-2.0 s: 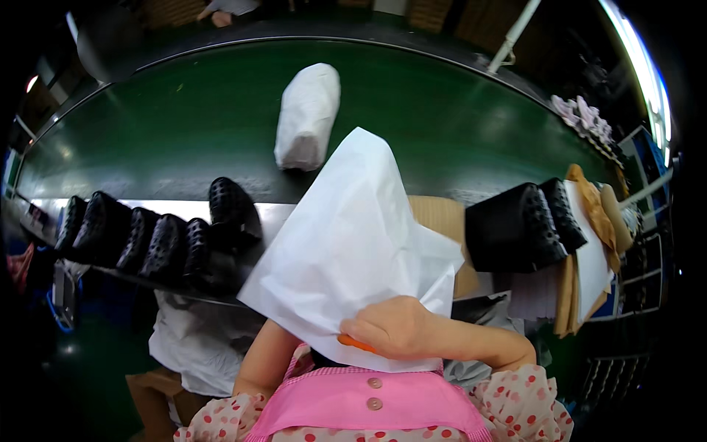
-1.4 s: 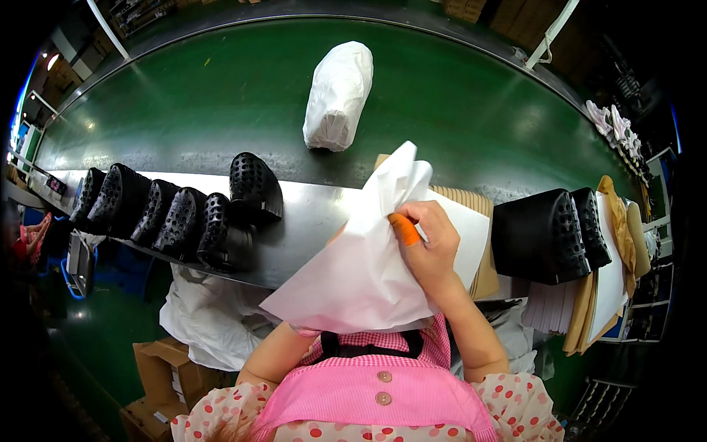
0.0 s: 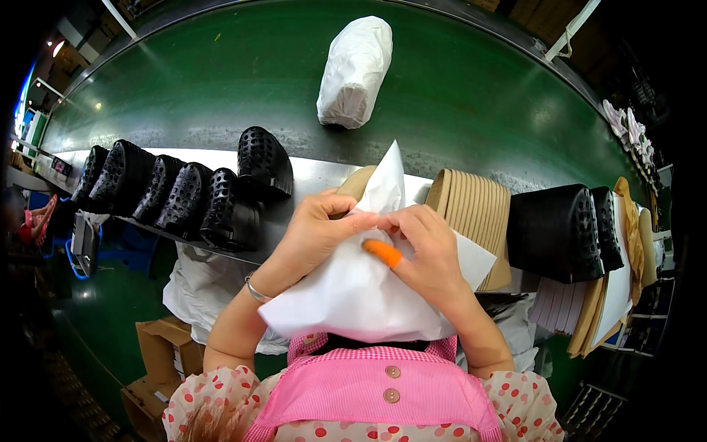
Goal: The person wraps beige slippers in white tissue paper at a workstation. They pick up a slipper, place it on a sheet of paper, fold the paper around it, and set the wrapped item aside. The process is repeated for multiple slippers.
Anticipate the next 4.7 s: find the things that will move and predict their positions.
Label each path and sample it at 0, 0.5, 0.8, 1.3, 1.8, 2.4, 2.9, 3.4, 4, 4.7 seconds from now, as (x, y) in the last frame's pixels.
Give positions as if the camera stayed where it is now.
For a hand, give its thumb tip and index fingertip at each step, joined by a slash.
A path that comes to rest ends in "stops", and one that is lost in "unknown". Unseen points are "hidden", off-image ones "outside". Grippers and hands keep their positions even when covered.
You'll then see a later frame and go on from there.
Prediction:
white tissue paper sheet: (353, 276) (366, 277) (360, 277) (360, 267) (362, 232) (376, 233) (382, 237) (378, 245) (409, 243) (339, 300)
white tissue paper sheet: (362, 276) (372, 276) (370, 277) (374, 266) (516, 300) (608, 259) (607, 253) (622, 259) stops
beige slipper: (356, 183) (338, 228) (344, 218) (349, 191) (279, 262) (311, 276) (320, 275) (334, 295) (323, 263) (332, 69)
left hand: (371, 215)/(367, 224) (365, 222)/(367, 225) (373, 226)/(370, 223) (359, 209)/(359, 208) (256, 190)/(264, 173) (281, 182)/(280, 190) (290, 186)/(292, 186) (304, 210)/(300, 198) (340, 219)/(336, 206) (263, 58)/(279, 29)
right hand: (381, 243)/(392, 226) (395, 240)/(395, 224) (392, 233)/(391, 218) (420, 224)/(415, 209) (594, 278)/(603, 259) (630, 222)/(631, 217) (617, 217)/(612, 204) (646, 263)/(653, 240) (459, 167)/(440, 114) (333, 381)/(274, 400)

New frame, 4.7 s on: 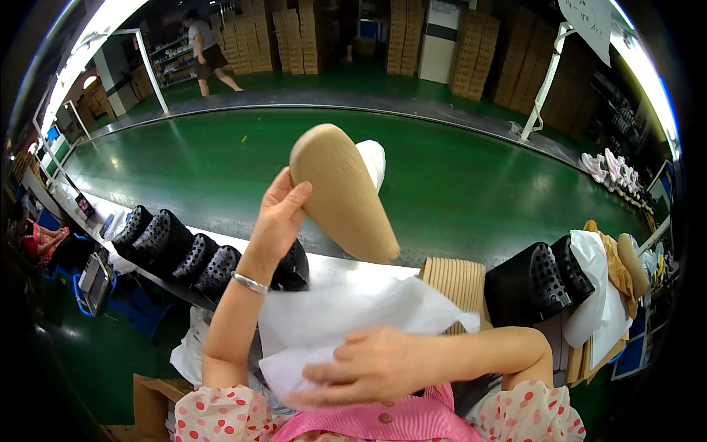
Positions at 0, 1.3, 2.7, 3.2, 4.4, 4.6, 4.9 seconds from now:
white tissue paper sheet: (348, 320) (380, 291) (380, 280) (363, 265) (356, 267) (370, 271) (377, 295)
beige slipper: (342, 193) (366, 232) (386, 243) (366, 247) (350, 265) (367, 271) (375, 287)
left hand: (304, 184)/(311, 164) (360, 246)/(377, 229) (351, 249)/(351, 261) (335, 225)/(330, 212) (301, 226)/(325, 229) (319, 240)/(342, 241) (337, 245)/(356, 246)
right hand: (343, 381)/(302, 386) (408, 245)/(410, 207) (446, 184)/(426, 178) (397, 195)/(386, 186) (386, 257)/(378, 234) (349, 304)/(334, 268) (363, 237)/(357, 205)

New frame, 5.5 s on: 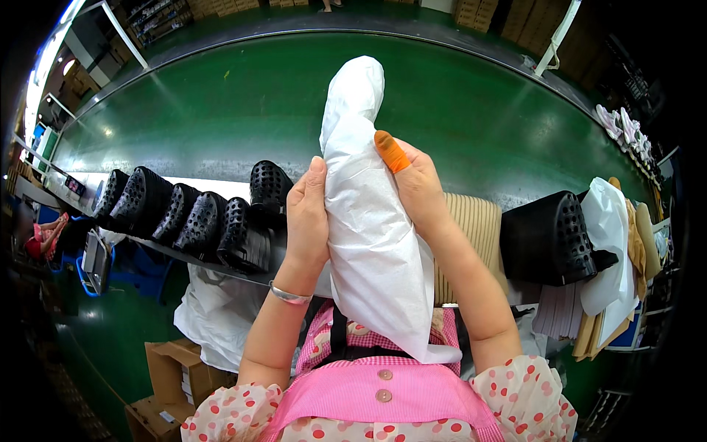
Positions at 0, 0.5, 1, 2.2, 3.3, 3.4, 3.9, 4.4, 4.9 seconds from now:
white tissue paper sheet: (373, 238) (381, 220) (382, 212) (336, 195) (351, 202) (350, 199) (338, 197) (317, 205) (368, 182)
beige slipper: (370, 221) (376, 204) (380, 197) (333, 187) (347, 202) (346, 199) (335, 197) (317, 205) (368, 182)
left hand: (314, 160)/(346, 162) (321, 180)/(360, 175) (336, 196)/(362, 187) (267, 151)/(294, 137) (283, 183)/(326, 161) (284, 186)/(328, 161) (265, 192)/(303, 159) (235, 198)/(283, 151) (302, 197)/(340, 186)
right hand: (381, 136)/(361, 154) (408, 113)/(381, 135) (416, 122)/(392, 119) (363, 264)/(389, 202) (376, 252)/(394, 235) (374, 248)/(390, 232) (393, 249)/(396, 234) (414, 256)/(382, 226) (395, 271)/(389, 248)

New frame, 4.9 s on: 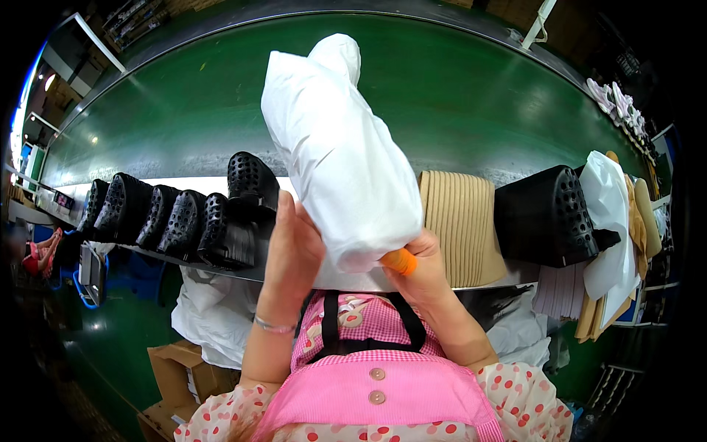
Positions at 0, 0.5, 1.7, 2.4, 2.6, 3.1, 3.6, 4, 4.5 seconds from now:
white tissue paper sheet: (345, 166) (325, 240) (352, 274) (362, 258) (351, 276) (357, 285) (360, 290) (358, 293) (363, 297)
beige slipper: (345, 166) (325, 245) (352, 279) (362, 268) (352, 281) (358, 290) (360, 291) (359, 293) (364, 298)
left hand: (274, 188)/(317, 171) (294, 259)/(322, 249) (314, 295)/(348, 289) (328, 304)/(361, 290) (329, 307)/(360, 290) (336, 284)/(320, 249) (348, 199)/(358, 212) (338, 194)/(360, 222) (323, 222)/(358, 227)
right hand: (380, 262)/(371, 237) (390, 305)/(377, 285) (390, 315)/(357, 318) (375, 348)/(352, 294) (353, 278)/(346, 228) (382, 238)/(372, 217) (377, 243)/(389, 202) (363, 228)/(367, 215) (383, 215)/(365, 219)

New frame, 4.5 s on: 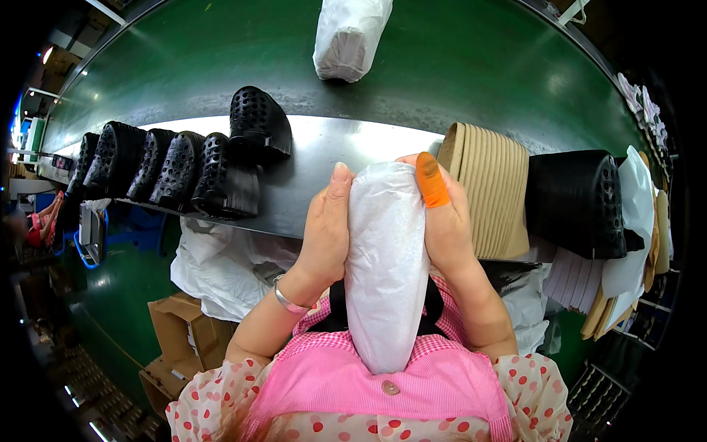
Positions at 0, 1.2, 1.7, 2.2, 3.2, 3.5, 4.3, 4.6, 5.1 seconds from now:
white tissue paper sheet: (387, 265) (387, 180) (213, 41) outside (360, 9) stops
white tissue paper sheet: (633, 215) (633, 215) (633, 215) (633, 215) (633, 215) (633, 215) (636, 187) (629, 202) (444, 176)
beige slipper: (387, 265) (387, 180) (213, 42) outside hidden hidden hidden hidden hidden
beige slipper: hidden hidden hidden hidden (460, 182) (451, 183) (414, 253) (437, 252) (446, 72)
left hand: (342, 169)/(384, 179) (389, 239)/(348, 165) (186, 64)/(216, 52) (375, 7)/outside (431, 76)/(424, 46) (444, 156)/(440, 167) (388, 188)/(398, 209) (415, 198)/(420, 200) (364, 170)/(382, 160)
right hand: (418, 167)/(394, 169) (419, 95)/(398, 102) (458, 187)/(447, 170) (443, 202)/(433, 191) (491, 216)/(492, 196) (466, 198)/(468, 173) (639, 231)/(652, 219) (649, 214)/(652, 209) (422, 327)/(418, 313)

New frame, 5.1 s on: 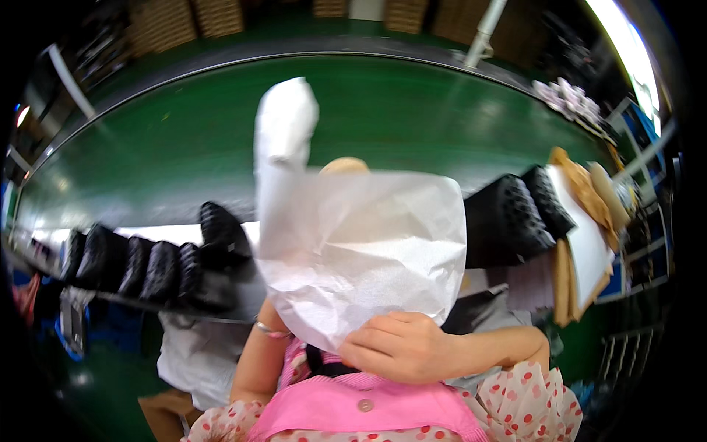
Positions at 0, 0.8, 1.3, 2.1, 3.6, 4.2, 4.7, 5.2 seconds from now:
white tissue paper sheet: (359, 249) (301, 314) (293, 264) (289, 284) (288, 268) (280, 256) (281, 241) (303, 308)
beige slipper: (346, 169) (297, 221) (290, 243) (268, 218) (286, 243) (285, 241) (280, 229) (300, 300)
left hand: (303, 260)/(315, 249) (271, 253)/(282, 236) (264, 270)/(279, 258) (258, 270)/(276, 262) (274, 194)/(254, 175) (248, 186)/(251, 192) (269, 256)/(252, 234) (249, 285)/(268, 266)
right hand: (366, 356)/(355, 345) (328, 282)/(323, 273) (328, 208)/(339, 181) (299, 287)/(327, 206) (298, 284)/(321, 213) (299, 284)/(323, 211) (291, 277)/(325, 211) (296, 272)/(289, 258)

